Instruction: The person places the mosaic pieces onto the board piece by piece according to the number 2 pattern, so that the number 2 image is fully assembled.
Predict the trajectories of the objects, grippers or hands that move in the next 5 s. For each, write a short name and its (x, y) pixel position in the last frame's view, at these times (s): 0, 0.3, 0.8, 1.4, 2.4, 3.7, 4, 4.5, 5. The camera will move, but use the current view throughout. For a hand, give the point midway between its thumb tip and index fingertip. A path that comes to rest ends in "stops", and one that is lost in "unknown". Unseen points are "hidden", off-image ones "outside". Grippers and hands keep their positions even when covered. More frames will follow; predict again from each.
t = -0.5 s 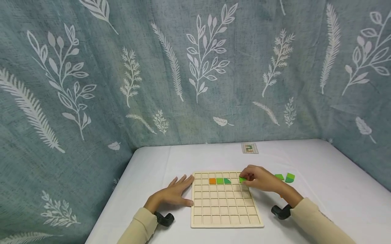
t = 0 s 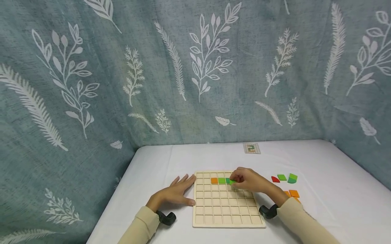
light green square tile: (282, 177) (282, 177) (282, 177) (282, 177) (282, 177) (282, 177) (282, 176) (281, 174) (271, 173)
right hand: (235, 181) (233, 183) (232, 185) (232, 186) (237, 181) (282, 176) (281, 177) (280, 174) (269, 172)

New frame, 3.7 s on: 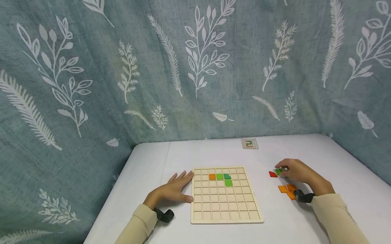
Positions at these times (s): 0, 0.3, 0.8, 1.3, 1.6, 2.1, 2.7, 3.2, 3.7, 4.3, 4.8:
light green square tile: (279, 171) (279, 171) (279, 169) (269, 168) (257, 171) (244, 177) (247, 177) (259, 176) stops
right hand: (279, 171) (279, 172) (278, 169) (267, 168) (257, 169) (246, 176) (247, 176) (259, 176) (272, 170) (288, 175) (286, 174)

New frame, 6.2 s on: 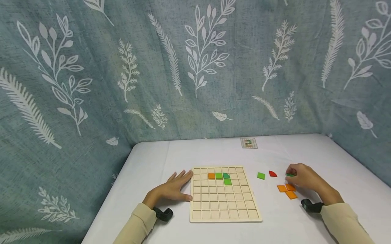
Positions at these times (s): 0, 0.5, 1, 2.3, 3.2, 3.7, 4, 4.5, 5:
teal quarter-circle tile: (290, 175) (286, 172) (271, 170) (235, 182) (229, 186) stops
right hand: (288, 176) (282, 172) (270, 170) (236, 182) (230, 187) stops

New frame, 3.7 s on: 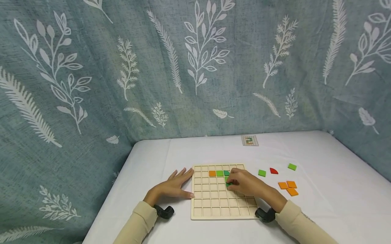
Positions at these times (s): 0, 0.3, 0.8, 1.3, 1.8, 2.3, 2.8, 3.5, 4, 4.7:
right hand: (231, 185) (231, 186) (231, 185) (233, 184) (247, 169) (262, 168) (265, 170) (262, 172) stops

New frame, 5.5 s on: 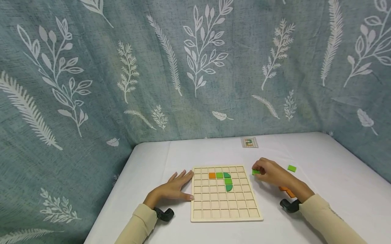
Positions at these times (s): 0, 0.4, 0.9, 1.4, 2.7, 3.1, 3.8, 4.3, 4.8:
light green square tile: (256, 172) (249, 173) (242, 175) (233, 179) (221, 185) (221, 186) stops
right hand: (256, 171) (250, 172) (244, 174) (234, 178) (223, 184) stops

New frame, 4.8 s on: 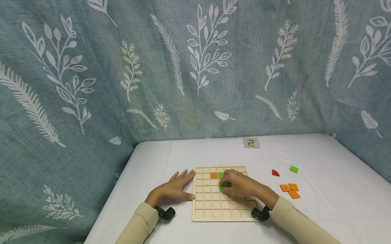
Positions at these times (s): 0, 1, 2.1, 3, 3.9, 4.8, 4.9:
red quarter-circle tile: (275, 173) hidden (275, 171) (273, 170) (246, 172) (221, 181) (219, 183)
right hand: (224, 186) (254, 170) (275, 172) (273, 172) (247, 172) (225, 181) (223, 182)

